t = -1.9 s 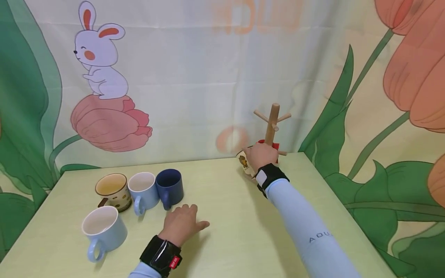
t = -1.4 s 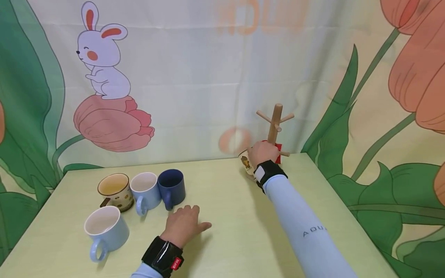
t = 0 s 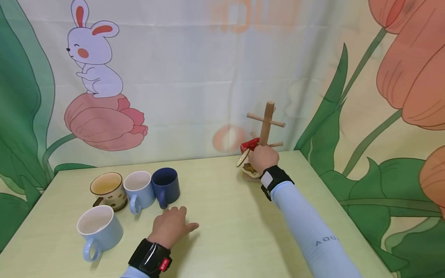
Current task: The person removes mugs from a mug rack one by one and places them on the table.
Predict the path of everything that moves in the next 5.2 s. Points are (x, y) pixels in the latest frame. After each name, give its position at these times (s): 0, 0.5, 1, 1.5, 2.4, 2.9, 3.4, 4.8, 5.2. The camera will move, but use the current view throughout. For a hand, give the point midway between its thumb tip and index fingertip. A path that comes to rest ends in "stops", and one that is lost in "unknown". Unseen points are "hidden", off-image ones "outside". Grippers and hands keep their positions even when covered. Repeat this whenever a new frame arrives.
cream patterned mug with brown handle: (248, 164) (252, 164) (255, 165) (257, 165) (257, 164) (256, 164) (255, 164) (227, 208) (220, 237)
left hand: (189, 212) (188, 213) (188, 214) (188, 215) (189, 215) (188, 216) (188, 216) (192, 211) (202, 208)
right hand: (246, 155) (250, 157) (252, 155) (253, 153) (251, 164) (250, 162) (250, 163) (223, 198) (216, 221)

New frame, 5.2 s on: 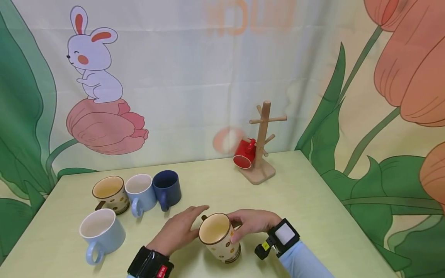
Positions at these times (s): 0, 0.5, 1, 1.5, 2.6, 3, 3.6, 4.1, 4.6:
cream patterned mug with brown handle: (220, 238) (221, 241) (223, 232) (215, 223) (161, 216) (142, 218) (139, 220) (139, 219) (133, 218)
left hand: (203, 210) (204, 225) (203, 226) (200, 224) (158, 219) (142, 221) (138, 226) (139, 219) (167, 205)
right hand: (217, 222) (216, 223) (222, 210) (228, 201) (233, 209) (233, 209) (232, 210) (233, 209) (235, 208)

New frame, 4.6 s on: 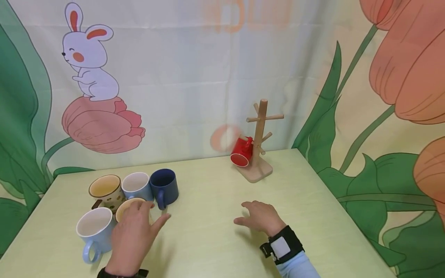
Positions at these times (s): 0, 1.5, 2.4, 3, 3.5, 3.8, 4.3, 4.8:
red mug with white interior: (242, 152) (242, 152) (242, 152) (242, 152) (242, 152) (231, 161) (234, 162) (244, 165)
left hand: (164, 203) (186, 215) (186, 217) (186, 218) stops
right hand: (232, 206) (251, 153) (256, 149) (261, 146) (237, 152) (237, 151) (241, 156) (246, 154)

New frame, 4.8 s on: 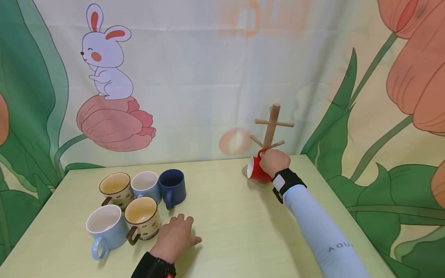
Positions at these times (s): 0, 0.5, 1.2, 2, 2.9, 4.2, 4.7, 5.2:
red mug with white interior: (258, 169) (262, 169) (260, 169) (261, 170) (262, 171) (230, 225) (228, 242) (227, 231)
left hand: (194, 222) (195, 224) (195, 224) (195, 225) (198, 225) (201, 211) (210, 221) (206, 224)
right hand: (254, 157) (257, 156) (251, 169) (253, 168) (253, 170) (223, 207) (219, 218) (225, 206)

